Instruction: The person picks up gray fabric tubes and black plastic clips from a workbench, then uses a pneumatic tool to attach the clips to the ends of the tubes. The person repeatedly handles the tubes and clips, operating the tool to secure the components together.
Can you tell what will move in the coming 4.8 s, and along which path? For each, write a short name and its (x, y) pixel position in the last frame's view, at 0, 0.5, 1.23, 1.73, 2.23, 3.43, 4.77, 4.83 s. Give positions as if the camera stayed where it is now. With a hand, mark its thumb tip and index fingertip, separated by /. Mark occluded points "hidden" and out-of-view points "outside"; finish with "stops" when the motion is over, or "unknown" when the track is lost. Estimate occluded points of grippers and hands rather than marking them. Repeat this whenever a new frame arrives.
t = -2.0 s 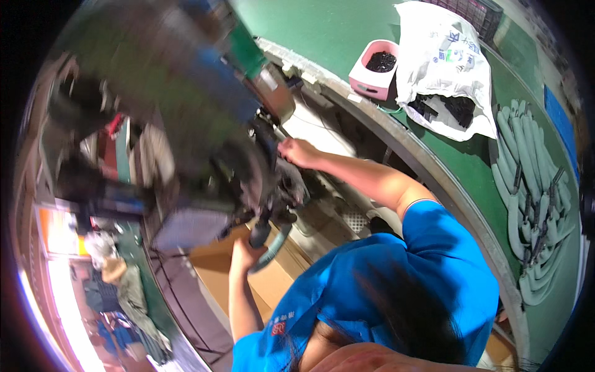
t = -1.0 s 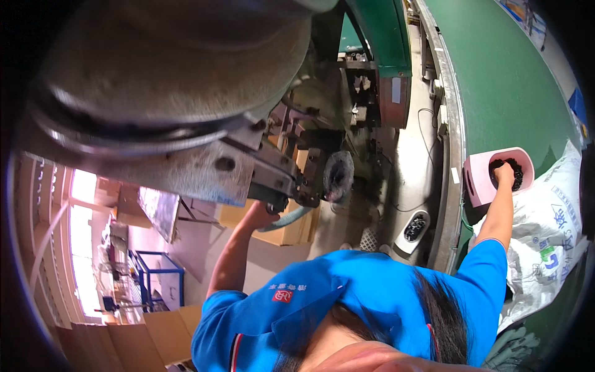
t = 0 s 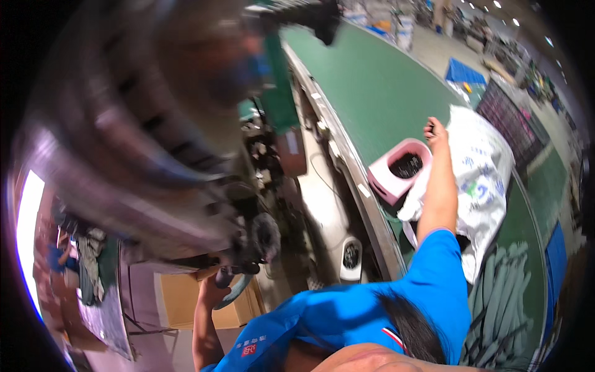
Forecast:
gray fabric-covered curved tube: (234, 290) (233, 282) (236, 270) (232, 270) (215, 286) stops
left hand: (230, 288)/(225, 276) (240, 279)/(236, 267) (242, 278)/(238, 266) (239, 278)/(237, 265) (210, 259)/(203, 246) (193, 254)/(198, 256) (188, 254)/(190, 245) (190, 257)/(189, 246)

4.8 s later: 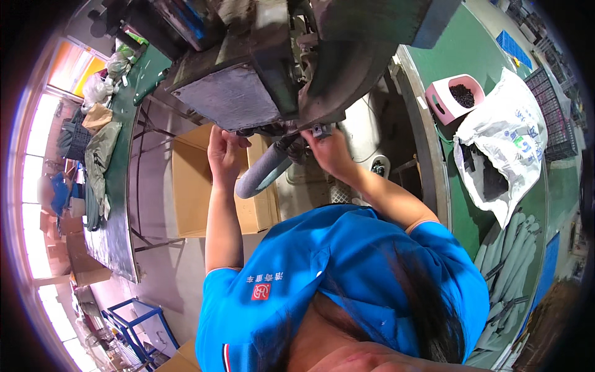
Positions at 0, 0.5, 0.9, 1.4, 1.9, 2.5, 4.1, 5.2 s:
gray fabric-covered curved tube: (260, 172) (274, 162) (270, 158) (275, 157) (258, 176) (266, 215) (225, 202) (225, 202)
left hand: (234, 133)/(233, 121) (271, 172)/(269, 154) (272, 165)/(272, 148) (270, 166)/(272, 147) (248, 182)/(252, 170) (249, 222)/(255, 207) (309, 224)/(308, 211) (444, 258)/(458, 237)
right hand: (310, 132)/(312, 131) (322, 121)/(326, 115) (324, 113)/(328, 103) (338, 121)/(340, 117) (308, 130)/(308, 130) (301, 165)/(298, 172) (406, 223)/(401, 229) (427, 256)/(448, 236)

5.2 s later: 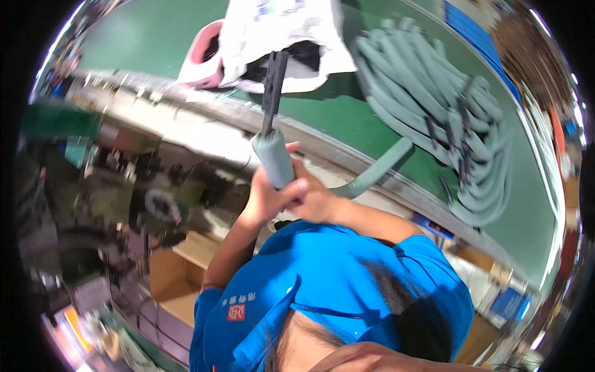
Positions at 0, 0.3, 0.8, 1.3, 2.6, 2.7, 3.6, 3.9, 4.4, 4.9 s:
gray fabric-covered curved tube: (311, 191) (209, 256) (184, 284) (163, 273) (193, 281) (193, 281) (188, 295) (192, 290) (186, 304) (217, 269)
left hand: (300, 184)/(292, 152) (209, 260)/(199, 251) (192, 282)/(181, 280) (171, 270)/(163, 265) (182, 274)/(179, 271) (182, 274)/(178, 271) (196, 298)/(190, 292) (199, 295)/(189, 285) (223, 294)/(211, 288) (234, 268)/(216, 255)
right hand: (280, 204)/(278, 167) (247, 165)/(245, 168) (154, 233)/(170, 226) (136, 231)/(133, 224) (162, 204)/(163, 202) (162, 203)/(163, 202) (150, 239)/(153, 236) (151, 242)/(153, 238) (174, 261)/(191, 267) (180, 242)/(183, 246)

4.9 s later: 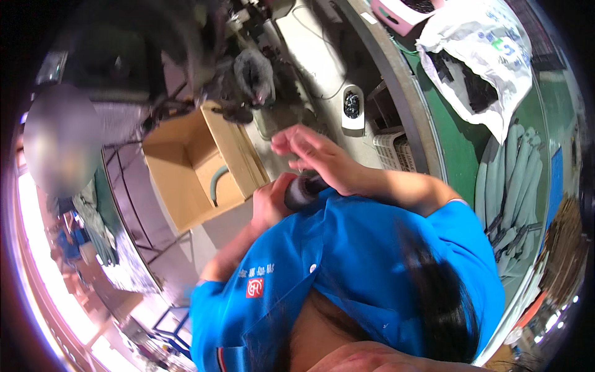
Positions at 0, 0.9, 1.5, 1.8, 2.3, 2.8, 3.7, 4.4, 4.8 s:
gray fabric-covered curved tube: (297, 193) (337, 137) (339, 165) (307, 159) (307, 172) (307, 189) (247, 184) (214, 165) (202, 160)
black plastic clip: hidden hidden hidden hidden (446, 80) (375, 130) (273, 133) (228, 108) (230, 105)
left hand: (303, 200)/(296, 174) (378, 138)/(317, 43) (355, 178)/(339, 128) (316, 159)/(299, 131) (314, 186)/(308, 151) (310, 204)/(314, 167) (257, 192)/(254, 158) (225, 157)/(225, 124) (215, 153)/(217, 114)
right hand: (300, 140)/(281, 140) (322, 206)/(307, 180) (323, 200)/(314, 175) (430, 78)/(431, 77) (450, 73)/(441, 69) (384, 112)/(368, 121) (259, 108)/(286, 116) (221, 78)/(223, 67) (256, 66)/(259, 70)

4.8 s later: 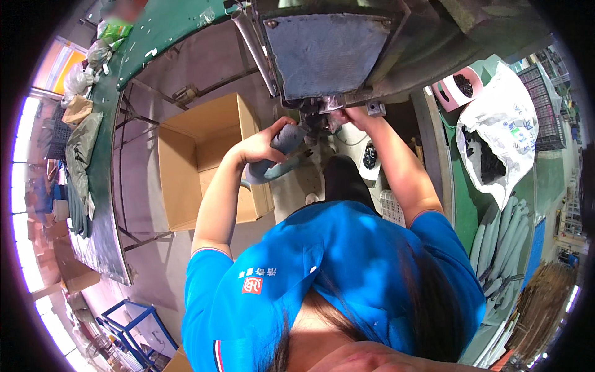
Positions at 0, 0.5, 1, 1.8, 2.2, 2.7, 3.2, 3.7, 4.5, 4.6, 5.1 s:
gray fabric-covered curved tube: (265, 163) (268, 166) (263, 193) (210, 215) (273, 225) (273, 232) (282, 240) (266, 251) hidden hidden hidden
black plastic clip: (316, 122) (312, 122) (313, 153) (234, 160) (280, 170) (263, 182) (272, 197) (255, 195) hidden hidden hidden
left hand: (283, 161)/(296, 125) (286, 164)/(298, 125) (271, 205)/(285, 166) (231, 223)/(222, 182) (293, 237)/(271, 197) (302, 251)/(263, 208) (312, 264)/(280, 215) (285, 257)/(263, 226) (282, 189)/(286, 174) (292, 194)/(299, 181) (294, 180)/(302, 168)
right hand: (335, 96)/(333, 101) (328, 99)/(331, 97) (323, 113)/(322, 111) (324, 148)/(324, 139) (298, 223)/(292, 207) (304, 244)/(301, 204) (301, 259)/(299, 236) (328, 204)/(324, 201) (468, 284)/(476, 292) (464, 297)/(473, 304) (478, 310)/(489, 313)

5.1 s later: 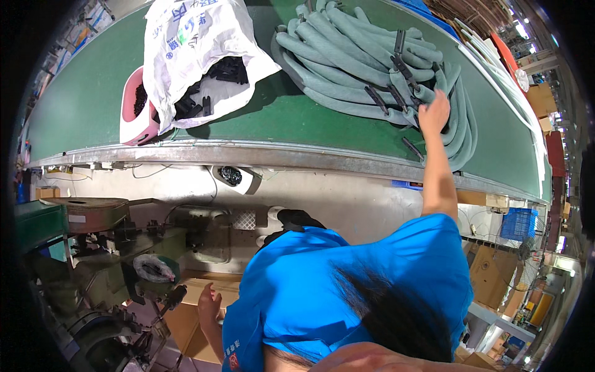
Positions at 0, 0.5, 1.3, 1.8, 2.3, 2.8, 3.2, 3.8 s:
gray fabric-covered curved tube: (437, 95) (378, 110) (203, 344) (188, 337) (201, 329) (204, 331) (210, 319) hidden
left hand: (219, 296)/(211, 285) (234, 271)/(228, 256) (211, 334)/(195, 335) (191, 332)/(182, 333) (192, 317)/(181, 320) stops
right hand: (426, 104)/(436, 90) (368, 89)/(379, 67) (168, 304)/(180, 295) (151, 295)/(151, 287) (144, 294)/(149, 289) (146, 288)/(152, 284) (158, 250)/(157, 247) (154, 245)/(149, 239)

